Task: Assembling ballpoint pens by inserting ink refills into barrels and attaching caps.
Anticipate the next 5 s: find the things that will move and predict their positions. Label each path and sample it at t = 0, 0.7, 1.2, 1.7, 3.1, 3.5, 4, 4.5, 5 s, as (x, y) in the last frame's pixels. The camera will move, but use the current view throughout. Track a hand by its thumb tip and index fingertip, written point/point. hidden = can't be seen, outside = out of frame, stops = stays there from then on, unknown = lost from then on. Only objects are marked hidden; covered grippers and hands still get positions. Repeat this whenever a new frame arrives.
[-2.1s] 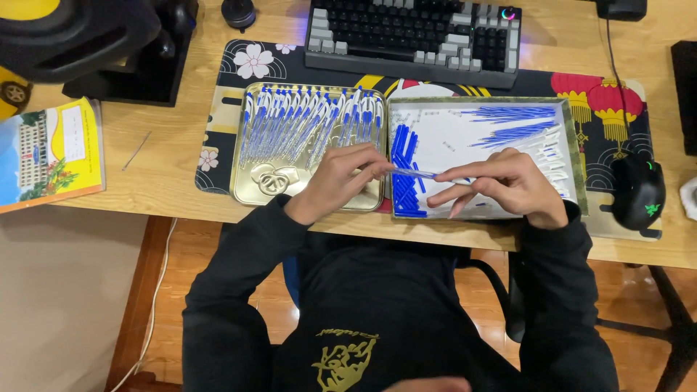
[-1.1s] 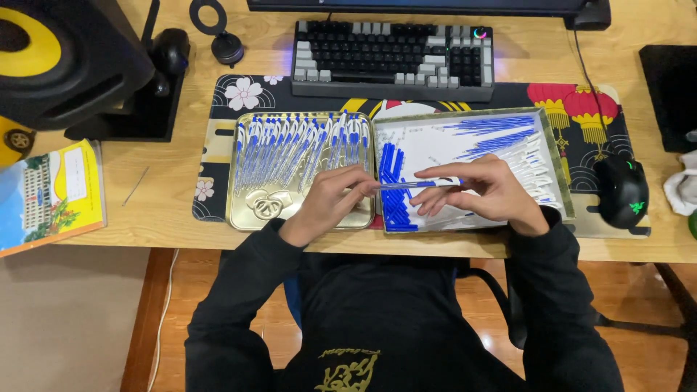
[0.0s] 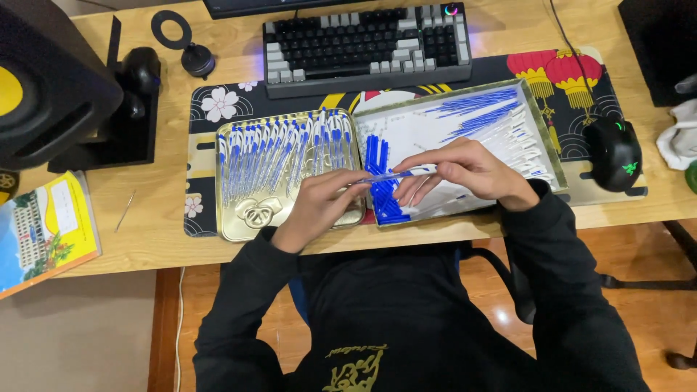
blue and white ballpoint pen: (399, 174) (403, 182) (404, 180) (396, 163) (312, 138) stops
clear pen barrel with white clip: hidden hidden hidden hidden hidden (467, 200) (473, 186) (412, 165) (379, 153)
left hand: (365, 186)/(375, 179) (367, 191)/(380, 179) (366, 191)/(379, 181) (361, 183)/(370, 174) (334, 162)/(323, 190) (334, 162)/(327, 187) (333, 161)/(328, 186) (363, 180)/(360, 177) (351, 178)/(357, 163)
right hand: (436, 166)/(396, 172) (424, 202)/(397, 186) (418, 193)/(392, 179) (410, 182)/(387, 157) (465, 203)/(458, 194) (455, 201)/(450, 205) (461, 191)/(459, 191) (435, 161)/(436, 153) (423, 156)/(416, 132)

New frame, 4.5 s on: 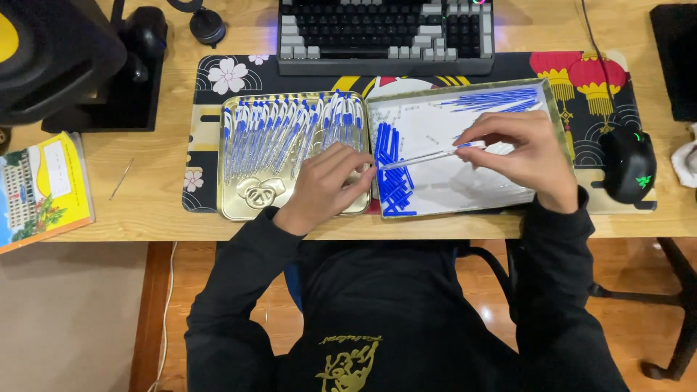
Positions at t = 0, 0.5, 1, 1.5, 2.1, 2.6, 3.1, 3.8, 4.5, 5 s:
clear pen barrel with white clip: (429, 157) (396, 141) (400, 145) (398, 144) (395, 149) (396, 144) (401, 146) (406, 152) (399, 149) (398, 151)
left hand: (376, 168)/(373, 165) (364, 165)/(372, 150) (369, 162)/(376, 154) stops
right hand: (454, 154)/(456, 146) (440, 149)/(436, 122) (432, 148)/(437, 145) (443, 151)/(443, 144) (455, 125)/(448, 111) (459, 121)/(452, 113) (451, 130)/(445, 126) (443, 150)/(441, 147) (457, 123)/(452, 99) (485, 131)/(484, 120)

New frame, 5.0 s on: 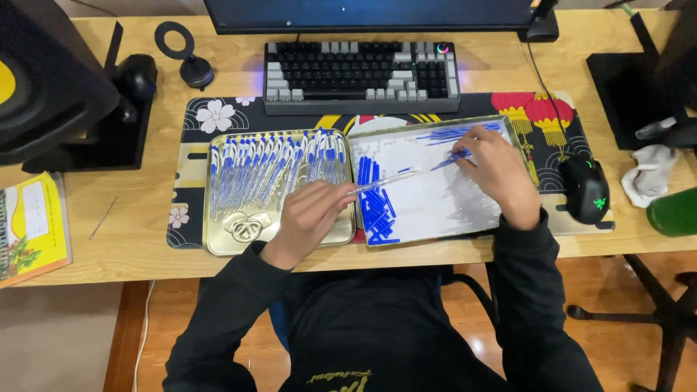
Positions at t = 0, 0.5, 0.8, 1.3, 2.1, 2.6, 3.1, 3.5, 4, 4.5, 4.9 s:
thin blue ink refill: (457, 156) (465, 145) (472, 134) (450, 156) (429, 164) (387, 182) (376, 178) (372, 173) stops
short blue pen plunger cap: hidden hidden hidden hidden hidden hidden hidden hidden (388, 219) (388, 225) (413, 178)
right hand: (458, 162)/(457, 153) (462, 145)/(455, 142) (464, 134)/(448, 130) (433, 154)/(426, 161) (422, 163)/(419, 170) (395, 200)/(386, 175) (434, 198)/(415, 168) (452, 156)/(435, 137) (392, 213)/(388, 201) (393, 226)/(388, 224) (418, 181)/(406, 171)

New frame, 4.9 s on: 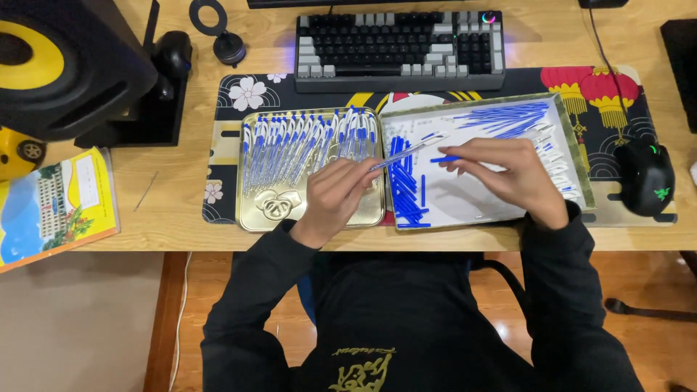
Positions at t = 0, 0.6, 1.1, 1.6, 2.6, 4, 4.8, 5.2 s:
clear pen barrel with white clip: (406, 151) (412, 156) (413, 158) (420, 170) (428, 184) (436, 198) (432, 199) (390, 131)
short blue pen plunger cap: (448, 159) (476, 138) (469, 141) (461, 163) (449, 181) (477, 202) (433, 127) (413, 92)
left hand: (376, 174)/(381, 162) (382, 178)/(381, 165) (382, 178)/(382, 167) (390, 184)/(389, 170) (393, 190)/(398, 178) (397, 197)/(402, 186) (396, 200)/(402, 188) (375, 172)/(377, 170)
right hand: (453, 163)/(440, 152) (482, 141)/(484, 137) (482, 138)/(480, 138) (463, 161)/(460, 160) (445, 196)/(430, 179) (454, 213)/(438, 199) (478, 202)/(440, 195) (468, 168)/(427, 150)

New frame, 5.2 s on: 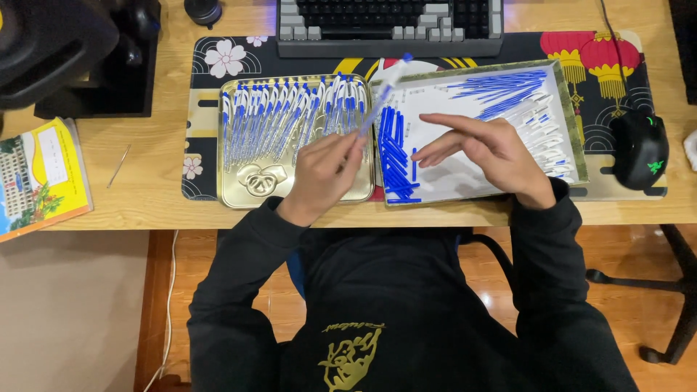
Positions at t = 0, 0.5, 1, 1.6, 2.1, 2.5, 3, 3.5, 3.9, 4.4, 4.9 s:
clear pen barrel with white clip: (381, 102) (340, 110) (340, 110) (340, 110) hidden hidden hidden hidden hidden hidden hidden
clear pen barrel with white clip: hidden hidden hidden hidden hidden (506, 130) (426, 160) (392, 115) (390, 117) stops
left hand: (366, 147)/(368, 145) (360, 144)/(340, 171) (361, 142)/(342, 174) (361, 144)/(346, 174) (362, 143)/(343, 175) (366, 145)/(351, 172) (383, 168)/(395, 156) (357, 141)/(360, 134) stops
right hand: (464, 142)/(421, 123) (465, 128)/(464, 125) (491, 143)/(483, 135) (480, 155)/(483, 152) (484, 156)/(485, 147) (478, 139)/(475, 131) (392, 170)/(382, 154) (428, 121)/(412, 92) (415, 139)/(413, 130) (415, 144)/(417, 137) (416, 145)/(414, 134)

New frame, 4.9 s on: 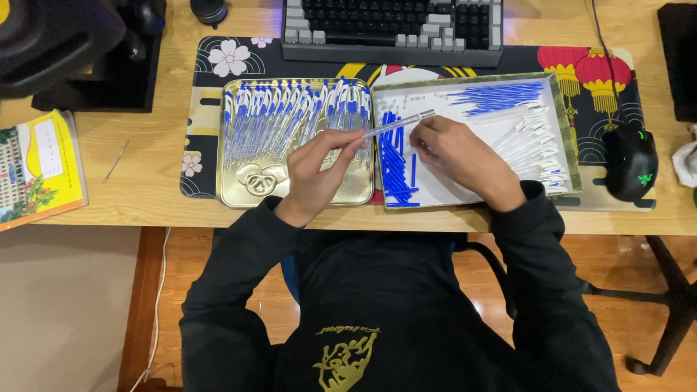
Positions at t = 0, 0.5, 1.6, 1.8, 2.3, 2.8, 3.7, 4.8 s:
clear pen barrel with white clip: (394, 124) (395, 125) (398, 124) (398, 126) (390, 129) (418, 142) (404, 130) (402, 128)
left hand: (359, 143)/(365, 134) (357, 142)/(365, 133) (353, 137)/(356, 130) (351, 137)/(356, 130) (342, 132)/(349, 129) (374, 153)/(382, 143) stops
right hand: (416, 149)/(414, 139) (421, 150)/(422, 140) (450, 114)/(443, 105) (448, 118)/(442, 111) (439, 131)/(434, 124) (439, 142)/(438, 129) (471, 127)/(465, 109) (471, 128)/(472, 123)

